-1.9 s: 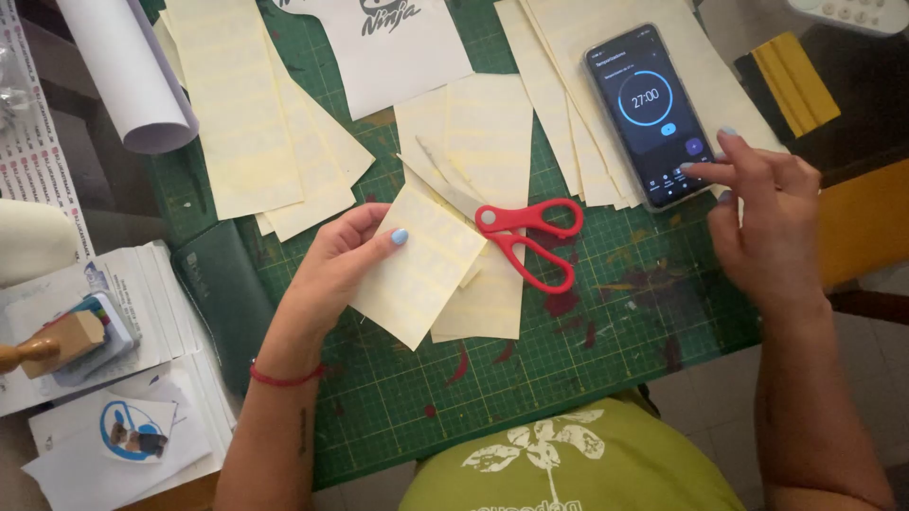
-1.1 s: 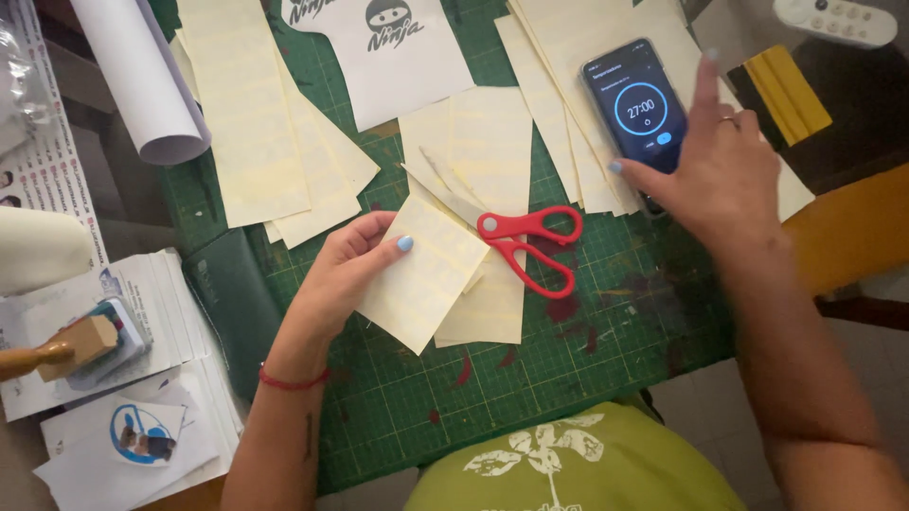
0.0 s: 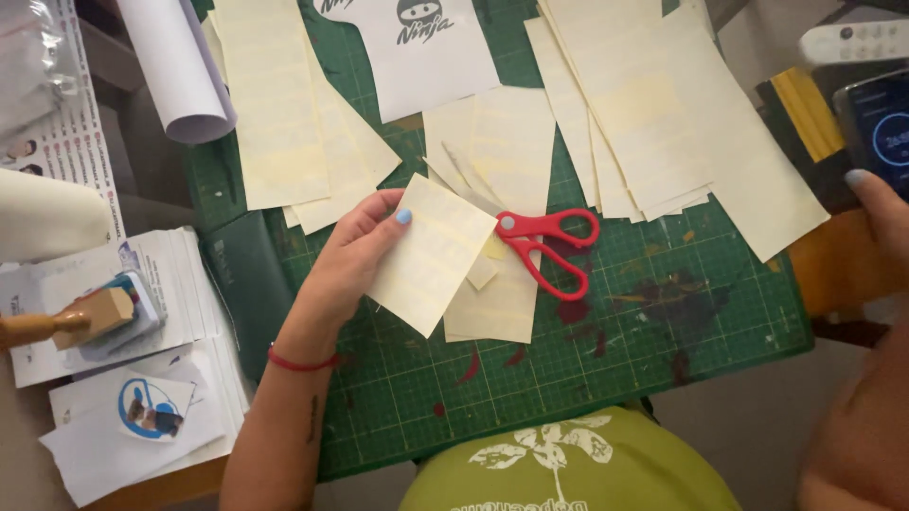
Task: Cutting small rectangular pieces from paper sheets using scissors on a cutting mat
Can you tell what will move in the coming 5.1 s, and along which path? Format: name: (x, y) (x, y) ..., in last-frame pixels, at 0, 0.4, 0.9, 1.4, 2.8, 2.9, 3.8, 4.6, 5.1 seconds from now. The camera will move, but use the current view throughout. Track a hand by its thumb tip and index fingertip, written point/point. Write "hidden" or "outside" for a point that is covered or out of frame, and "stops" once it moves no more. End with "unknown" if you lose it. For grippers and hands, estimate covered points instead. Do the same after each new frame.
red-handled scissors: (518, 229) (516, 227) (526, 229) (596, 256) (540, 268) (539, 268) (541, 265) (547, 264) (547, 256)
short cream sticker sheet: (430, 254) (425, 229) (439, 228) (427, 215) (440, 229) (442, 229) (443, 228) (450, 237) (465, 248)
left hand: (406, 213)/(423, 202) (395, 210)/(407, 178) (405, 221)/(408, 192) (391, 210)/(394, 175) (408, 219)/(415, 178) (409, 218)/(418, 179) (409, 218)/(418, 177) (419, 227)/(428, 183) (432, 233)/(411, 162)
right hand: (848, 175)/(816, 169) (561, 265)/(555, 224) (558, 239)/(578, 228) (600, 306)/(587, 298) (545, 329)/(536, 308) (542, 329)/(535, 308) (541, 321)/(546, 306) (551, 314)/(557, 310) (547, 305)/(542, 295)

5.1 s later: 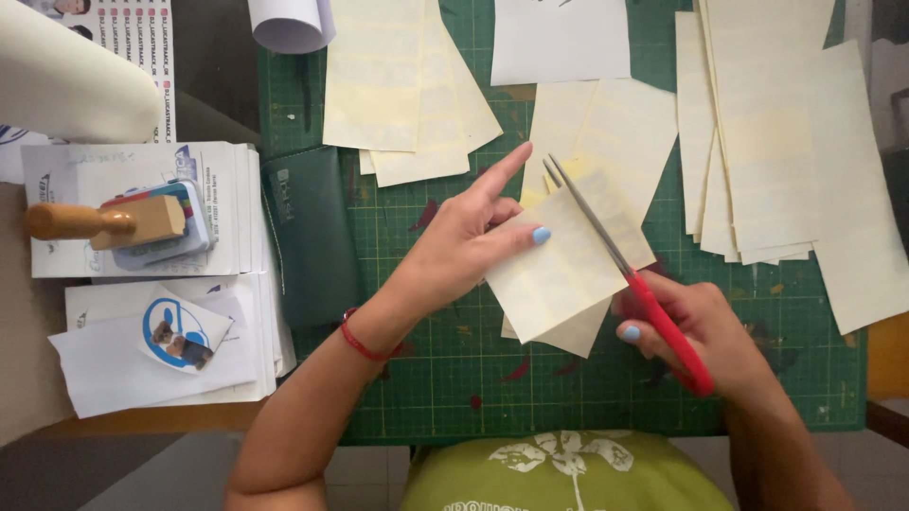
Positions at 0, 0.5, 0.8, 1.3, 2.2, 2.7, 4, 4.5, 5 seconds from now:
red-handled scissors: (632, 278) (654, 251) (681, 256) (650, 277) (648, 275) (651, 274) (642, 272) (665, 287) (630, 298)
short cream sticker sheet: (567, 254) (576, 229) (562, 200) (569, 198) (577, 201) (577, 203) (592, 240) (556, 206) (564, 217)
left hand: (540, 230)/(527, 143) (529, 223)/(539, 205) (515, 197)/(525, 177) (521, 197)/(532, 179) (525, 200)/(539, 182) (528, 203)/(540, 182) (547, 219)/(551, 244) (519, 178)/(513, 209) (527, 185)/(523, 219)
right hand: (623, 330)/(615, 317) (639, 297)/(634, 292) (678, 299)/(650, 296) (643, 339)/(637, 313) (646, 336)/(636, 313) (644, 334)/(643, 323) (627, 325)/(641, 325) (667, 342)/(639, 328) (631, 363)/(629, 333)

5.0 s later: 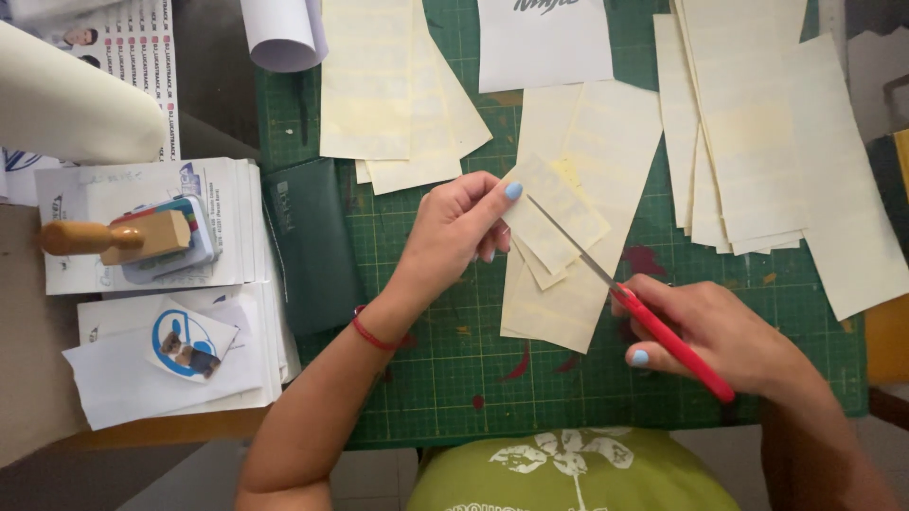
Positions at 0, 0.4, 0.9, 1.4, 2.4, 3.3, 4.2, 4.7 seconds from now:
red-handled scissors: (623, 292) (620, 289) (627, 288) (634, 290) (648, 259) (700, 271) stops
short cream sticker sheet: (552, 216) (557, 221) (561, 222) (567, 223) (540, 244) hidden hidden hidden
bunch of small yellow paper pieces: (548, 267) (548, 267) (548, 267) (548, 267) (548, 267) (592, 243) (591, 250) (582, 263)
left hand: (515, 187)/(513, 220) (519, 190)/(519, 222) (518, 202)/(530, 220) (522, 206)/(525, 233) (513, 210)/(501, 244) (570, 216)/(541, 158) (535, 181)/(561, 177) (530, 193)/(538, 191)
right hand: (627, 356)/(625, 328) (622, 346)/(617, 323) (627, 346)/(629, 331) (632, 347)/(644, 338) (652, 310)/(642, 307) (695, 306)/(670, 319) (702, 302)/(672, 318) (700, 299)/(670, 315)

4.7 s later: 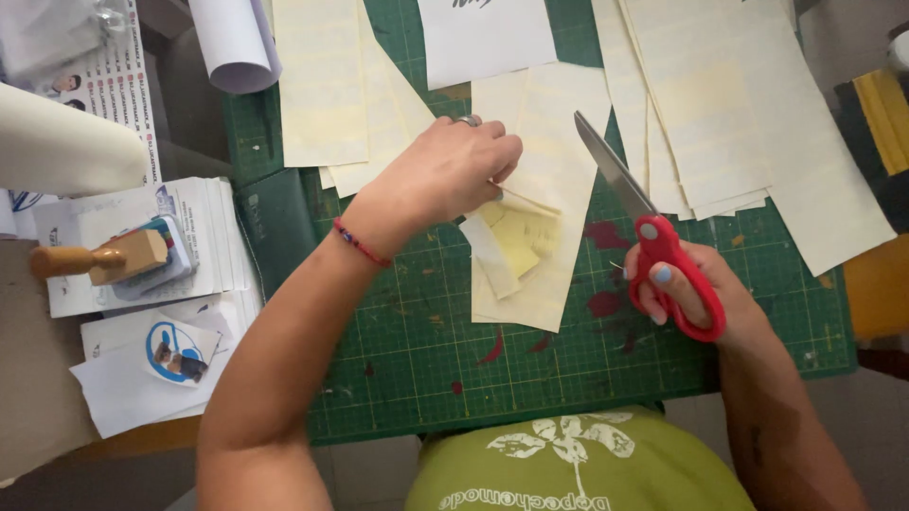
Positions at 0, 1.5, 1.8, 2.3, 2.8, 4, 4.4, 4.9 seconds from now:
red-handled scissors: (652, 234) (652, 232) (652, 230) (652, 232) (657, 228) (704, 250) (680, 284) (641, 265)
long cream sticker sheet: (555, 185) (555, 185) (555, 185) (555, 185) (555, 185) (506, 221) (489, 235) (490, 245)
bunch of small yellow paper pieces: (514, 238) (509, 262) (452, 222) (408, 237) (368, 199) stops
left hand: (484, 180)/(490, 177) (472, 235)/(487, 236) (427, 236)/(447, 205) (429, 262)/(383, 196) (547, 250)/(480, 156) (484, 225)/(502, 183) (436, 248)/(474, 221) (441, 246)/(469, 225)
right hand: (650, 265)/(629, 285) (649, 264)/(629, 284) (650, 263)/(630, 284) (652, 264)/(631, 285) (658, 259)/(633, 281) (679, 287)/(631, 274) (685, 341)/(648, 319) (638, 326)/(622, 291)

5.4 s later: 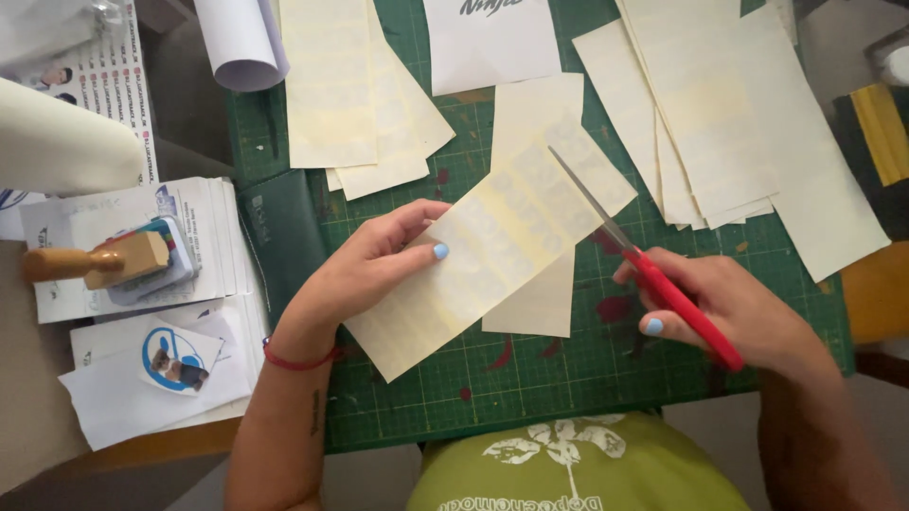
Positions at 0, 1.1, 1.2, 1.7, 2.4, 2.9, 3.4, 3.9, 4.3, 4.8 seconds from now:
red-handled scissors: (638, 258) (639, 254) (639, 253) (644, 256) (641, 248) (628, 243) (645, 259) (627, 258) (617, 254) (617, 253)
long cream sticker sheet: (491, 248) (493, 255) (493, 255) (496, 256) (501, 270) (482, 283) (471, 251) (476, 259) stops
left hand: (440, 248)/(467, 224) (442, 253)/(470, 226) (445, 252)/(472, 228) (443, 255)/(474, 219) (453, 267)/(482, 211) (454, 259)/(482, 213) (434, 238)/(453, 177) (441, 244)/(465, 185) stops
right hand: (640, 319)/(619, 290) (637, 312)/(633, 298) (639, 311)/(636, 299) (636, 313)/(649, 307) (637, 302)/(642, 302) (624, 289)/(632, 292) (653, 315)/(623, 297) (630, 318)/(623, 299) (622, 313)/(614, 296) (623, 312)/(612, 294)

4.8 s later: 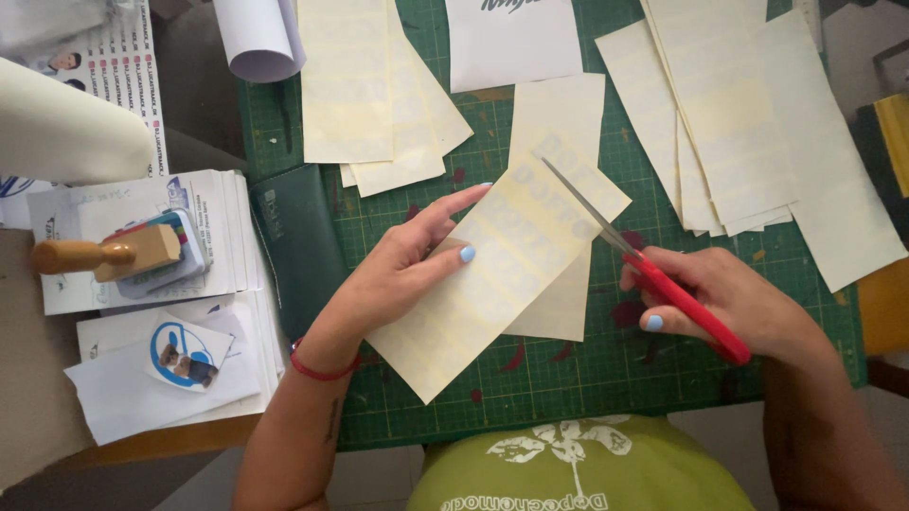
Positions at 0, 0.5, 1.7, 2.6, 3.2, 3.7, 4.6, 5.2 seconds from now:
red-handled scissors: (635, 258) (639, 259) (645, 262) (640, 250) (679, 250) (643, 263) (639, 259) (634, 259)
long cream sticker sheet: (496, 265) (497, 265) (501, 275) (515, 276) (499, 248) (506, 255) (509, 268) (517, 281)
left hand: (464, 248)/(487, 189) (464, 249)/(486, 188) (471, 255)/(495, 195) (481, 274)/(498, 207) (469, 244)/(477, 186) (475, 251)/(490, 192) (480, 258)/(496, 197) (489, 272)/(510, 201)
right hand: (640, 318)/(628, 299) (646, 320)/(631, 300) (645, 322)/(652, 314) (640, 304)/(644, 300) (671, 304)/(649, 288) (646, 324)/(638, 299) (641, 319)/(652, 304) (641, 320)/(651, 308)

